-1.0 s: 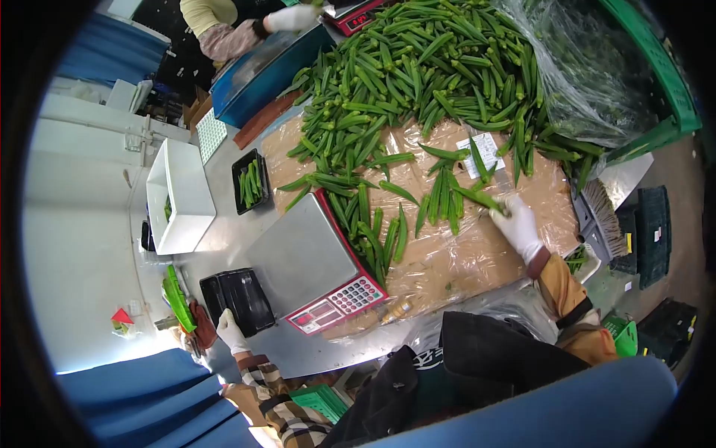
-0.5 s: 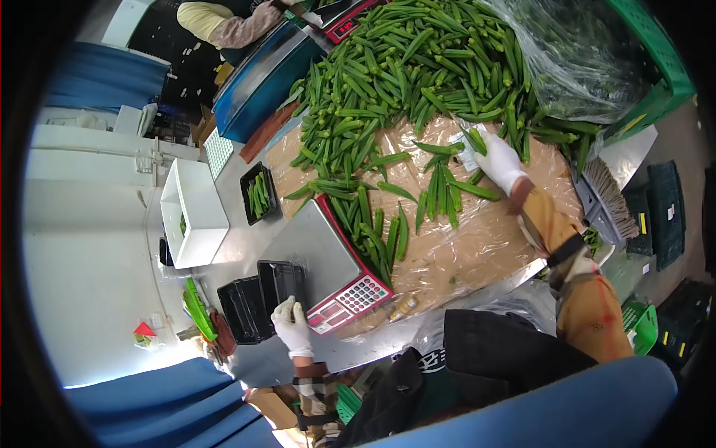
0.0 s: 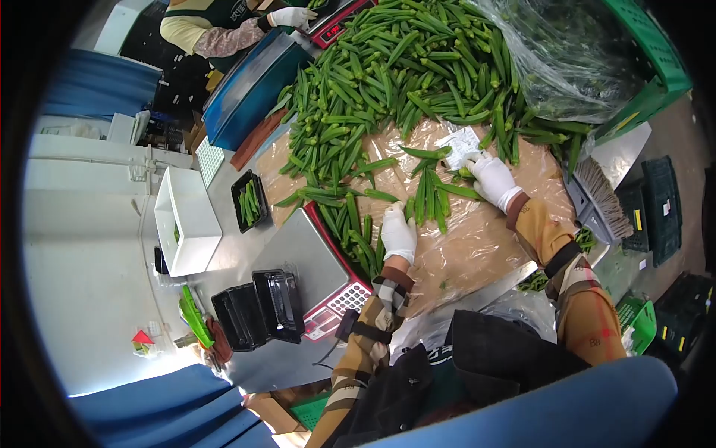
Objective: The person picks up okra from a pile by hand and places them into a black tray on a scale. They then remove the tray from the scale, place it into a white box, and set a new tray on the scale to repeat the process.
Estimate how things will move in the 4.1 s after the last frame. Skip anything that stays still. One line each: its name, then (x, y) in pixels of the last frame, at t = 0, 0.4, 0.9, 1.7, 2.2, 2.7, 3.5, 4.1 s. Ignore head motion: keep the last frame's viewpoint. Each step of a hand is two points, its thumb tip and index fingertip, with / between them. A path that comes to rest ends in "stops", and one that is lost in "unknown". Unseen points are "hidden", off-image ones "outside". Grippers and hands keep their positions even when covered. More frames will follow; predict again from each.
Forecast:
black plastic tray: (279, 305) (279, 305) (279, 305) (279, 305) (279, 305) (279, 305) (281, 302) (302, 271)
bunch of green okra: (430, 197) (430, 197) (433, 195) (415, 242) (400, 279) (268, 306) (279, 302) (302, 273)
green okra pod: (467, 171) (463, 202) (442, 183) hidden hidden hidden hidden hidden
left hand: (410, 217)/(402, 206) (387, 205)/(388, 192) (434, 203)/(414, 193) (403, 248)/(403, 233) (356, 277)/(384, 262) (239, 294)/(261, 290) (267, 345)/(267, 340) (311, 312)/(300, 310)
right hand: (479, 178)/(467, 166) (465, 199)/(467, 186) (440, 201)/(449, 185) (423, 252)/(417, 239) (416, 269)/(403, 266) (274, 314)/(276, 287) (400, 249)/(390, 235) (421, 237)/(422, 229)

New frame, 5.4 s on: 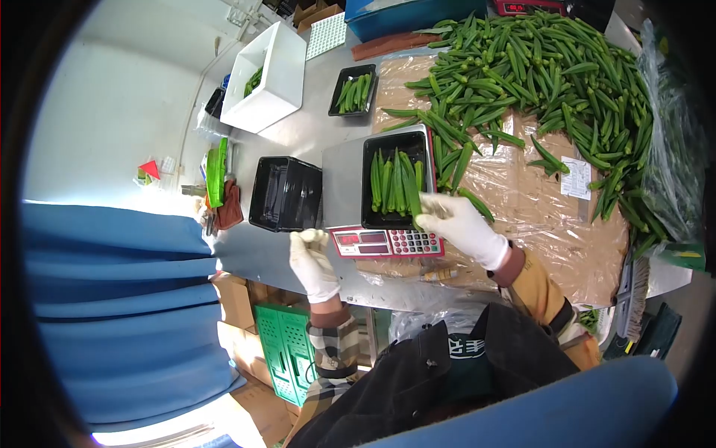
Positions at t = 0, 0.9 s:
black plastic tray: (396, 179) (355, 89)
bunch of green okra: (395, 184) (356, 88)
left hand: (294, 233)/(309, 236) (331, 111)/(333, 112)
right hand: (422, 219)/(418, 199) (506, 236)/(504, 225)

